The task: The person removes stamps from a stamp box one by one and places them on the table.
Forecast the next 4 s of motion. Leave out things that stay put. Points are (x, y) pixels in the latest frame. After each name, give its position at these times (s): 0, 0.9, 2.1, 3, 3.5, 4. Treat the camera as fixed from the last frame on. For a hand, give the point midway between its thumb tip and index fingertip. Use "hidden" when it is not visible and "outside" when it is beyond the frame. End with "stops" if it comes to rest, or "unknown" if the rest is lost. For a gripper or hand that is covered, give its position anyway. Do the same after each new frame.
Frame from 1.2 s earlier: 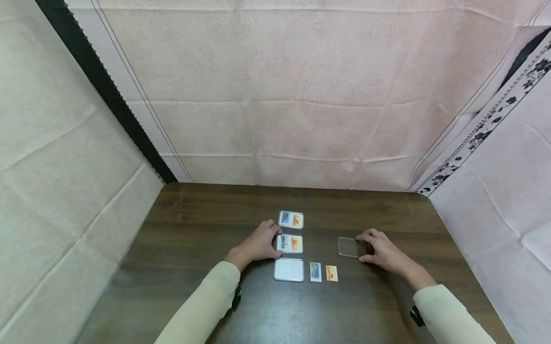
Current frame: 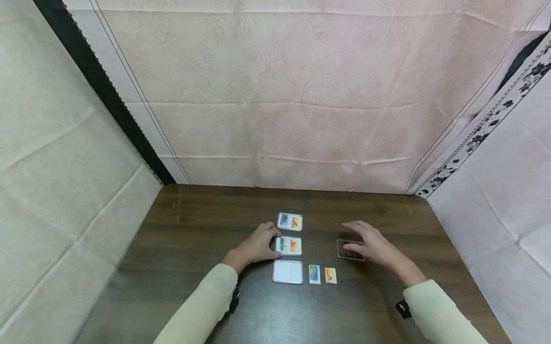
right hand: (342, 235) (311, 236) (293, 245) (293, 246) (294, 244) (295, 238)

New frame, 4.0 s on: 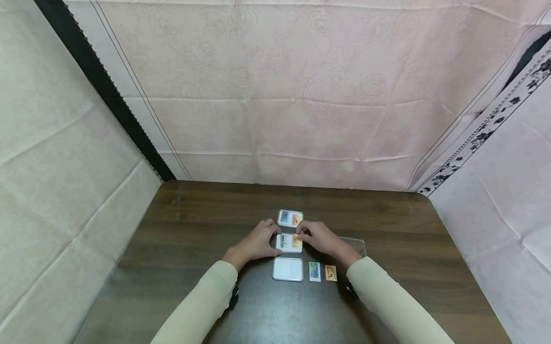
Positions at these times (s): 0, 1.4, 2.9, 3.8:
orange and yellow stamp: (297, 241) (318, 240) (328, 247) (328, 248)
right hand: (295, 236) (317, 235) (325, 243) (325, 242)

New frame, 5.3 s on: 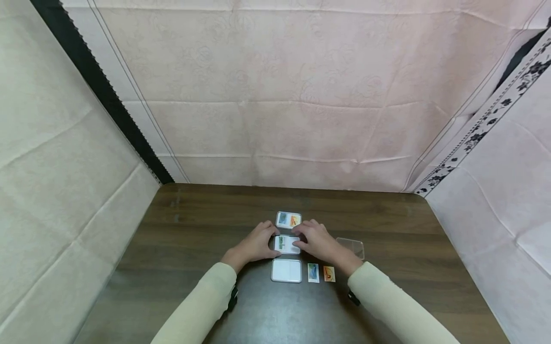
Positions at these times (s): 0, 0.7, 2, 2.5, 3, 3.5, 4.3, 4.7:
green and white stamp: (282, 244) (282, 244) (282, 243) (282, 242) (283, 241) (289, 239) (311, 242) (312, 245)
right hand: (290, 239) (283, 242) (283, 242) (282, 238) (282, 236) (289, 232) (311, 236) (312, 239)

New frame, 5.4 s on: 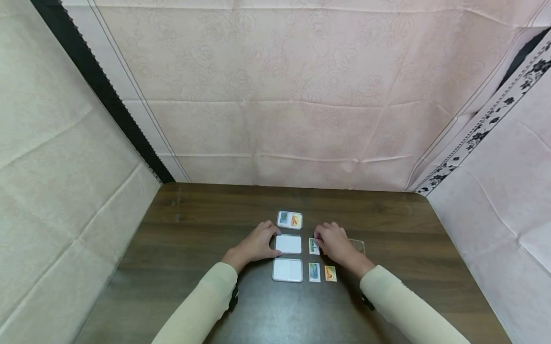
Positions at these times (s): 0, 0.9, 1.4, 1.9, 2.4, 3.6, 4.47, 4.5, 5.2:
left hand: (279, 244) (279, 243) (283, 240) (299, 237) (314, 240) (340, 247) stops
right hand: (312, 241) (314, 238) (321, 236) (332, 235) (342, 241) (355, 250) stops

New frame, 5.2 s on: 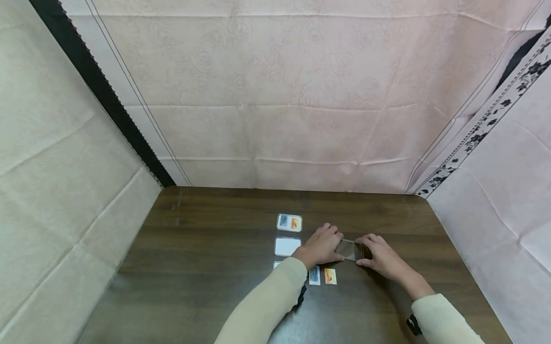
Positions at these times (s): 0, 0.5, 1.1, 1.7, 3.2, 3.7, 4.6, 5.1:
clear plastic lid: (350, 250) (344, 247) (326, 242) (310, 242) (288, 246) stops
left hand: (342, 249) (334, 246) (319, 241) (304, 241) (282, 246) stops
right hand: (353, 251) (347, 249) (333, 244) (317, 244) (293, 248) stops

